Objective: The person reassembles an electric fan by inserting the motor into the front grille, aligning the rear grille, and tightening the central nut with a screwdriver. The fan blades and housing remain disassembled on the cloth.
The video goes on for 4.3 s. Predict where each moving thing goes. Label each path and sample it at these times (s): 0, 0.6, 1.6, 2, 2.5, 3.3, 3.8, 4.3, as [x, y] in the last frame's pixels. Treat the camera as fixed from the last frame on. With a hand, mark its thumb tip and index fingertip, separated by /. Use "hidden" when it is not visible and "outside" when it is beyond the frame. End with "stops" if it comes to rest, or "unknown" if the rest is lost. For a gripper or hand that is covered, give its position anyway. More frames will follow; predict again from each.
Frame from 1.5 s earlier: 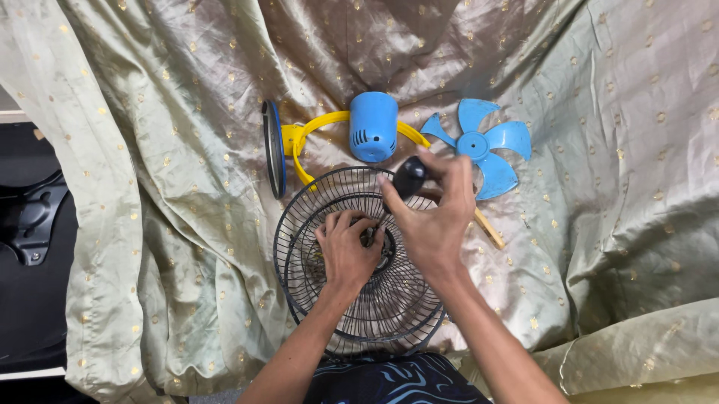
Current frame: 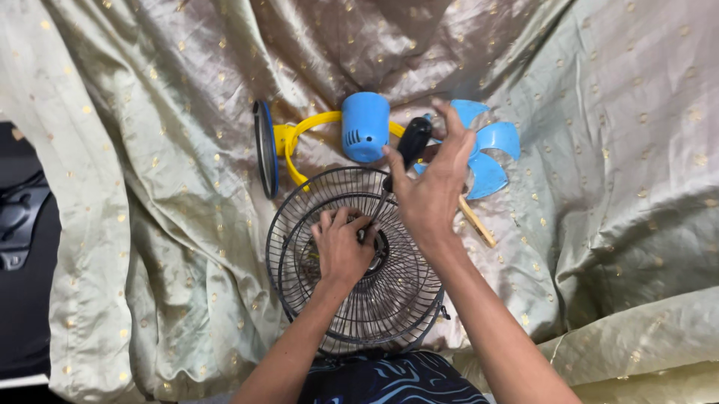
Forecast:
black-handled screwdriver: [402, 160] [380, 168] [386, 178] [412, 167] [378, 163] [407, 179] [387, 171] [388, 173]
left hand: [372, 229]/[367, 222] [374, 231]/[369, 224] [376, 229]/[368, 221] [377, 227]/[370, 220] [376, 225]/[367, 220] [370, 227]/[351, 199] [369, 228]/[355, 206] [374, 229]/[364, 209]
right hand: [380, 151]/[425, 113] [365, 163]/[398, 131] [385, 171]/[418, 147] [425, 151]/[454, 135] [376, 159]/[391, 119] [404, 146]/[436, 133] [376, 138]/[414, 123] [365, 153]/[398, 141]

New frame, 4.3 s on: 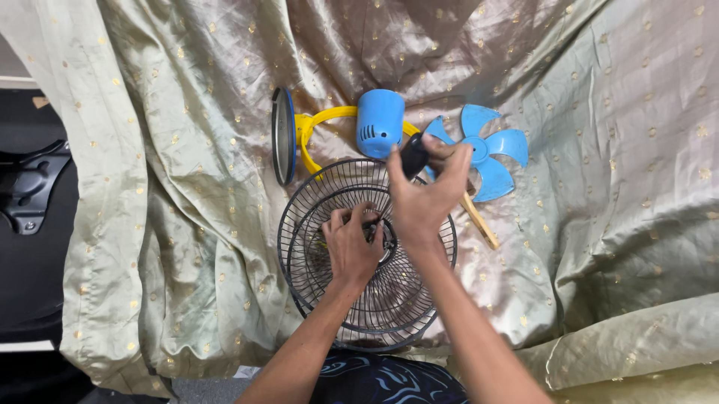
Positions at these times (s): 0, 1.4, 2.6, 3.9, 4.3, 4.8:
right hand: [383, 149]/[417, 140] [398, 149]/[427, 123] [391, 155]/[434, 127] [383, 144]/[422, 132] [390, 147]/[432, 134] [387, 157]/[427, 135]

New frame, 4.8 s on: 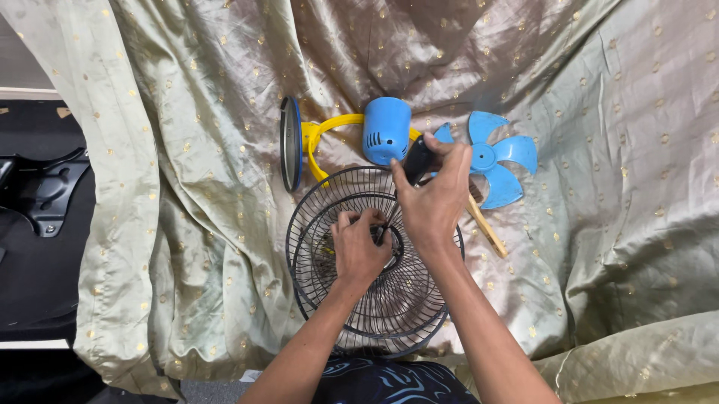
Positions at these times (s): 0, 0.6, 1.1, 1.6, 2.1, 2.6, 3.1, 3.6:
black-handled screwdriver: [410, 175] [403, 171] [399, 164] [403, 176] [405, 175] [414, 173] [410, 169] [446, 168]
left hand: [385, 236]/[381, 221] [388, 236]/[381, 221] [387, 235]/[382, 220] [388, 235]/[382, 221] [389, 236]/[384, 221] [387, 235]/[382, 220] [387, 235]/[381, 220] [385, 227]/[375, 201]
right hand: [392, 163]/[431, 141] [387, 157]/[415, 129] [381, 154]/[414, 123] [381, 165]/[412, 139] [386, 161]/[423, 142] [397, 157]/[434, 140] [394, 154]/[420, 131] [442, 160]/[487, 131]

